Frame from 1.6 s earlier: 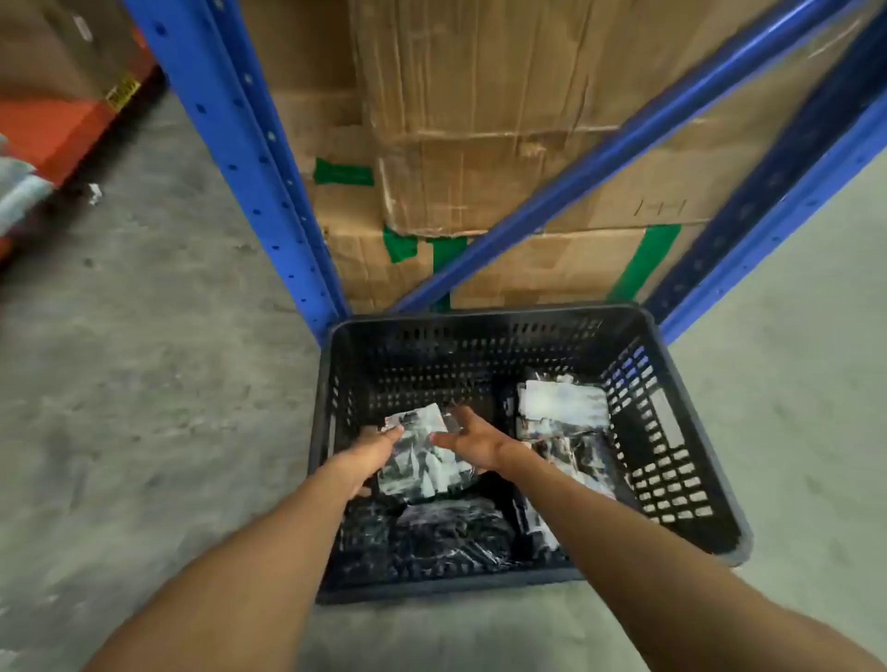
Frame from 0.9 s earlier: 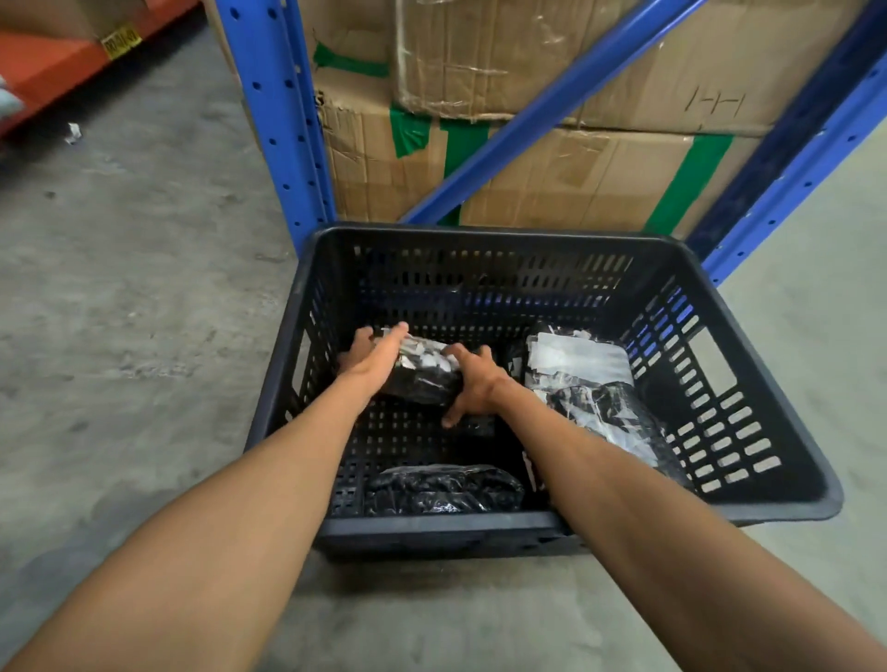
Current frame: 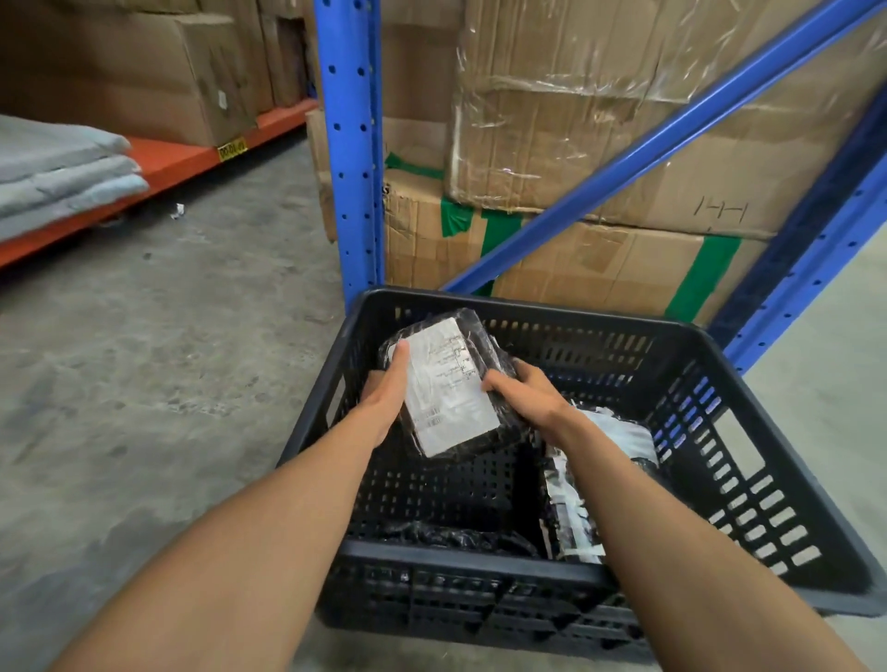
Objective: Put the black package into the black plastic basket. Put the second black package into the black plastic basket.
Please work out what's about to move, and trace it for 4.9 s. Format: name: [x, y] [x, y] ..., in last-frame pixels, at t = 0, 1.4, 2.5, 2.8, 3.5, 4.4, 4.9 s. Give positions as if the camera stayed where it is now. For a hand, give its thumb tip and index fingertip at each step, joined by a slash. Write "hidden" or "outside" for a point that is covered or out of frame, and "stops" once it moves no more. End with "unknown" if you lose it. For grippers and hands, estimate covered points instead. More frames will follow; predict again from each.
black package with white label: [449, 385] [449, 437] [454, 469] stops
black package with white label: [450, 540] [450, 540] [450, 540] [450, 540] [460, 485] [508, 303] [452, 413]
left hand: [405, 331]/[392, 363] [410, 398]/[411, 443] [419, 463]/[396, 470] unknown
right hand: [483, 386]/[484, 374] [471, 397]/[498, 389] [472, 433]/[466, 406] [480, 506]/[470, 502] [458, 495]/[455, 447] [544, 302]/[535, 301] [476, 407]/[473, 425]

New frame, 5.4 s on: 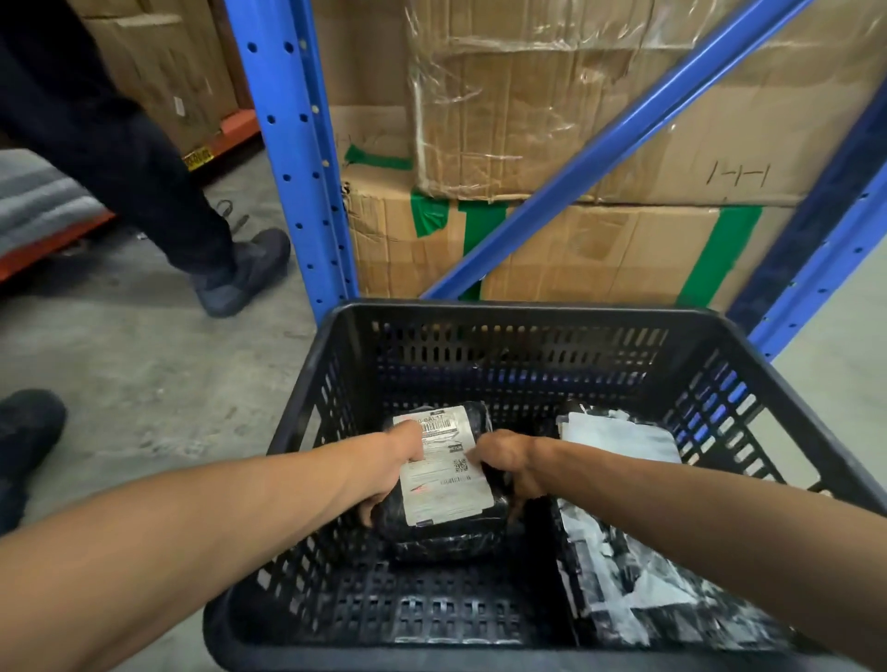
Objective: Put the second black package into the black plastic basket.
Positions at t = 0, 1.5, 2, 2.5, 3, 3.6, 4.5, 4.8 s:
black package with white label: [441, 470] [466, 528] stops
black package with white label: [651, 575] [682, 577] [621, 474] [465, 558] [455, 504] [454, 463] [458, 452] [476, 467]
left hand: [421, 462]/[395, 463] [599, 521]/[565, 504] [476, 333]/[497, 362] [411, 330]/[436, 339] [384, 306]/[413, 336] [400, 384]/[399, 397] [414, 433]/[397, 380] [540, 407]/[526, 376]
right hand: [474, 459]/[462, 470] [643, 518]/[651, 473] [567, 443]/[599, 368] [473, 551]/[462, 457] [492, 366]/[492, 352] [479, 371]/[491, 380] [467, 423]/[495, 418] [583, 428]/[595, 395]

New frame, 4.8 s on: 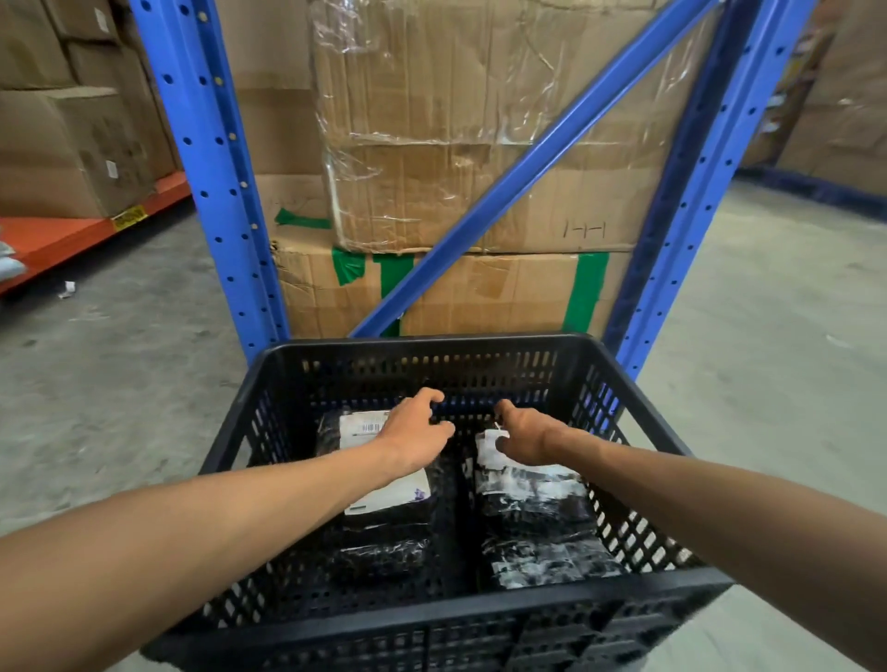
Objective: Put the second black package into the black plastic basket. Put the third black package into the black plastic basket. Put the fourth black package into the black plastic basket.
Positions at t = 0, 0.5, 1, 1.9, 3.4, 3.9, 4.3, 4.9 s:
black package with white label: [527, 471] [537, 465] [543, 440] [382, 401] [367, 439] stops
black package with worn white label: [534, 517] [534, 517] [534, 517] [534, 517] [534, 517] [520, 472] [522, 462] [526, 395]
left hand: [450, 421]/[441, 397] [501, 445]/[479, 462] [519, 411]/[524, 435] [327, 353]/[348, 373] [497, 380]/[484, 375] [485, 437]/[462, 463] [497, 441]/[482, 453] [492, 346]/[477, 345]
right hand: [492, 439]/[504, 411] [542, 523]/[537, 435] [531, 489]/[538, 436] [422, 347]/[414, 379] [515, 460]/[525, 418] [527, 483]/[547, 443] [521, 460]/[544, 451] [522, 418]/[533, 396]

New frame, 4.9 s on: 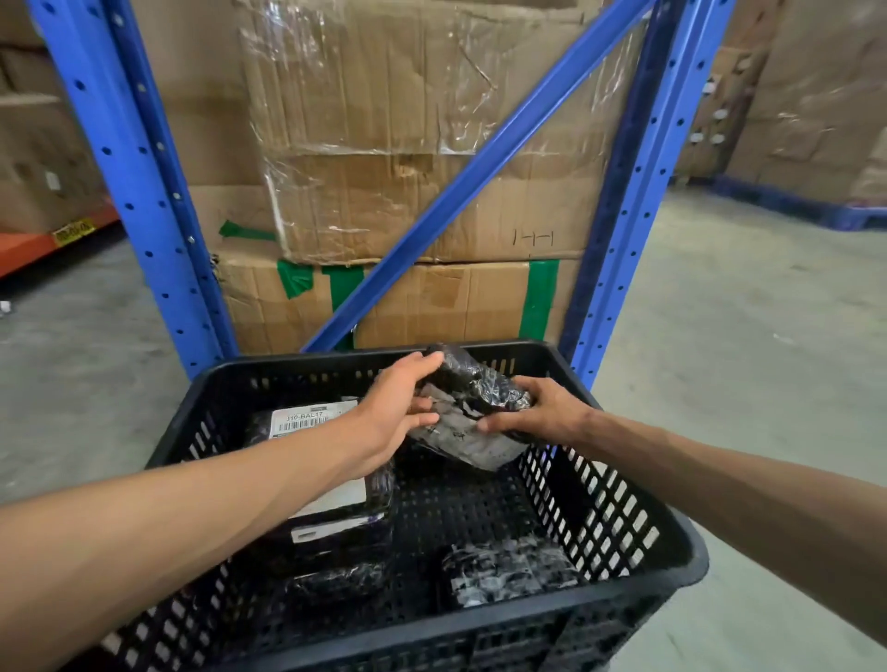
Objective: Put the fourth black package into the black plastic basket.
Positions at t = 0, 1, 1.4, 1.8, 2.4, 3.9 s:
black package with worn white label: [468, 406] [460, 387] [476, 416] [468, 477] [462, 492] [471, 523]
black package with white label: [507, 571] [507, 571] [507, 571] [507, 571] [507, 571] [499, 421]
left hand: [440, 356]/[429, 355] [417, 350]/[414, 350] [438, 407]/[416, 392] [436, 452]/[421, 447] [443, 466]/[422, 476] [425, 327]/[430, 333]
right hand: [473, 428]/[487, 405] [496, 352]/[512, 340] [491, 382]/[501, 412] [482, 461]/[494, 470] [494, 467]/[506, 455] [542, 415]/[541, 439]

